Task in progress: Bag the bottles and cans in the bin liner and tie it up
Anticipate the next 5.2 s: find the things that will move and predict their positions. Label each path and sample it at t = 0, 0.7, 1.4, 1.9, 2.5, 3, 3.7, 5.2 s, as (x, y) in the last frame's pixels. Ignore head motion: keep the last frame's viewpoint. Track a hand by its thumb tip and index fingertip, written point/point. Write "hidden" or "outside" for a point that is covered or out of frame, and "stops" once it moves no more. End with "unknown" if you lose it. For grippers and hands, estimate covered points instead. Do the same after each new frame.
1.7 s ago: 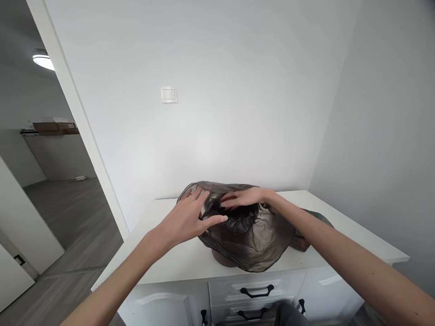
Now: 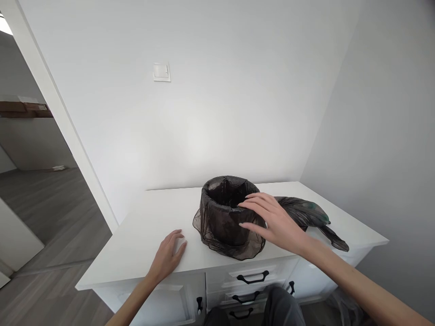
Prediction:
small brown bin with dark liner: (229, 216) (257, 184) (272, 181) stops
right hand: (245, 224)/(239, 208) (256, 173)/(258, 173) (250, 209)/(242, 200) (245, 234)/(242, 222) (246, 233)/(244, 222) (246, 233)/(244, 223) (248, 235)/(246, 225) (250, 239)/(246, 228)

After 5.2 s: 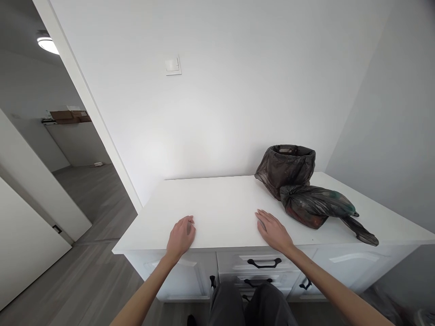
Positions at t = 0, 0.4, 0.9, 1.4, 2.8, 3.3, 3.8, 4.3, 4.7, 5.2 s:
translucent black bin liner: (315, 206) (315, 206) (315, 206) (302, 203) (251, 193) (251, 195) (244, 211) (244, 215) (238, 215) (232, 212)
left hand: (191, 227)/(194, 224) (192, 226)/(195, 223) (192, 221)/(193, 216) (194, 219)/(194, 214) (193, 225)/(195, 222) (197, 226)/(200, 223) (232, 206)/(236, 199) (229, 201)/(232, 198) (220, 198)/(220, 201) (215, 195)/(214, 193)
right hand: (259, 223)/(256, 214) (260, 223)/(255, 213) (340, 194)/(342, 184) (332, 200)/(329, 200) (267, 211)/(261, 207) (259, 204)/(261, 203) (247, 196)/(251, 197) (245, 203)/(246, 202) (247, 195)/(253, 200) (250, 181)/(255, 185)

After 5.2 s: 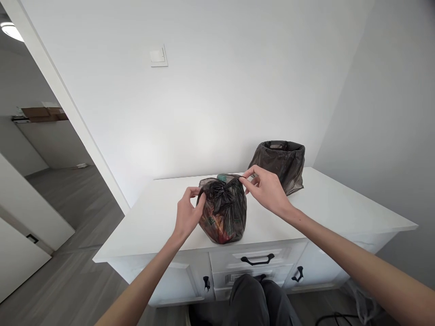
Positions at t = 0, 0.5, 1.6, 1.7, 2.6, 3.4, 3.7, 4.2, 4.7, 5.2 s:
translucent black bin liner: (223, 211) (220, 214) (212, 222) (210, 224) (213, 227) (216, 216) (218, 215) (219, 208) (220, 194) (219, 173)
left hand: (204, 194)/(203, 192) (186, 189)/(185, 180) (194, 200)/(191, 203) (192, 198)/(188, 203) (204, 196)/(199, 193) (184, 186)/(182, 190) (179, 185)/(176, 184) (175, 173)/(170, 186) (172, 152)/(167, 161) (167, 148)/(165, 155)
right hand: (240, 178)/(245, 182) (233, 179)/(236, 180) (216, 196)/(215, 197) (217, 195)/(215, 198) (218, 196)/(215, 197) (247, 178)/(246, 183) (252, 175)/(252, 178) (269, 163)/(260, 171) (265, 139)/(262, 143) (262, 154)/(253, 158)

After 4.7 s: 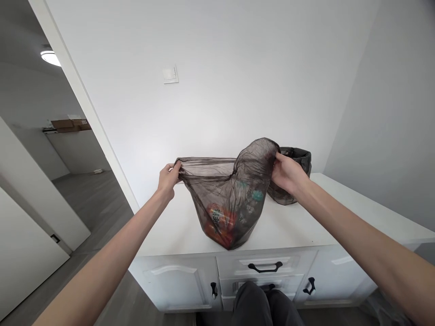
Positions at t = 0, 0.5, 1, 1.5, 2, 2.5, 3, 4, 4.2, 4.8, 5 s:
translucent black bin liner: (228, 199) (226, 179) (218, 219) (208, 222) (216, 227) (226, 239) (219, 234) (221, 236) (219, 236) stops
clear plastic bottle with teal cap: hidden hidden hidden hidden hidden hidden hidden hidden (129, 210) (159, 198) (159, 196)
left hand: (183, 160)/(179, 168) (179, 156)/(178, 163) (177, 178)/(173, 184) (177, 228)/(176, 220) (219, 240)/(228, 233) (232, 225)/(237, 224) (204, 235)/(219, 225) unknown
right hand: (269, 148)/(266, 152) (266, 162)/(257, 166) (250, 231)/(245, 236) (245, 245)/(244, 250) (253, 213)/(250, 213) (244, 214)/(241, 206) (240, 214)/(242, 202) (236, 211)/(242, 199) stops

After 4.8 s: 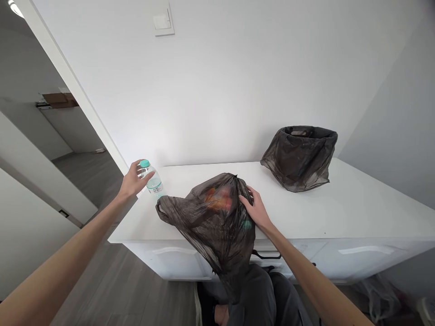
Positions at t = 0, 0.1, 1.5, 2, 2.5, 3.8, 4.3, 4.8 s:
clear plastic bottle with teal cap: hidden hidden hidden hidden (115, 213) (140, 188) stops
left hand: (155, 171)/(144, 161) (152, 175)/(135, 162) (235, 231)/(246, 223) (214, 248)/(223, 240) (80, 213)/(77, 202) (154, 263)/(151, 274) (210, 220)/(214, 200) (213, 216)/(213, 209)
right hand: (242, 195)/(246, 186) (242, 195)/(247, 186) (252, 193)/(252, 191) (254, 192)/(254, 190) (252, 193)/(254, 192) (251, 193)/(253, 192) (252, 193)/(253, 192) (255, 191)/(255, 192)

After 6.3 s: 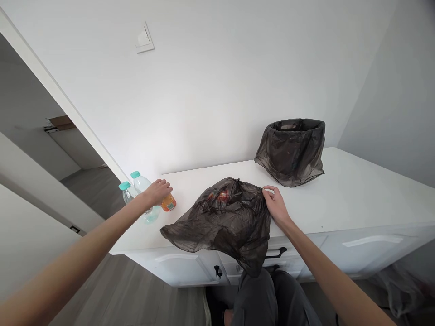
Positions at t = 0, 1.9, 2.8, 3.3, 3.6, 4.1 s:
translucent black bin liner: (228, 222) (226, 221) (233, 234) (227, 235) (226, 235) (219, 240)
orange soda can: (219, 198) (216, 200) (163, 283) (160, 213) (158, 211) (153, 207)
left hand: (162, 201)/(171, 194) (215, 207)/(212, 202) (152, 298)/(174, 246) (157, 217)/(170, 207) unknown
right hand: (262, 189)/(264, 189) (263, 187)/(264, 187) (261, 189)/(264, 190) (261, 190)/(264, 191) (262, 189)/(264, 189) (262, 202)/(260, 197)

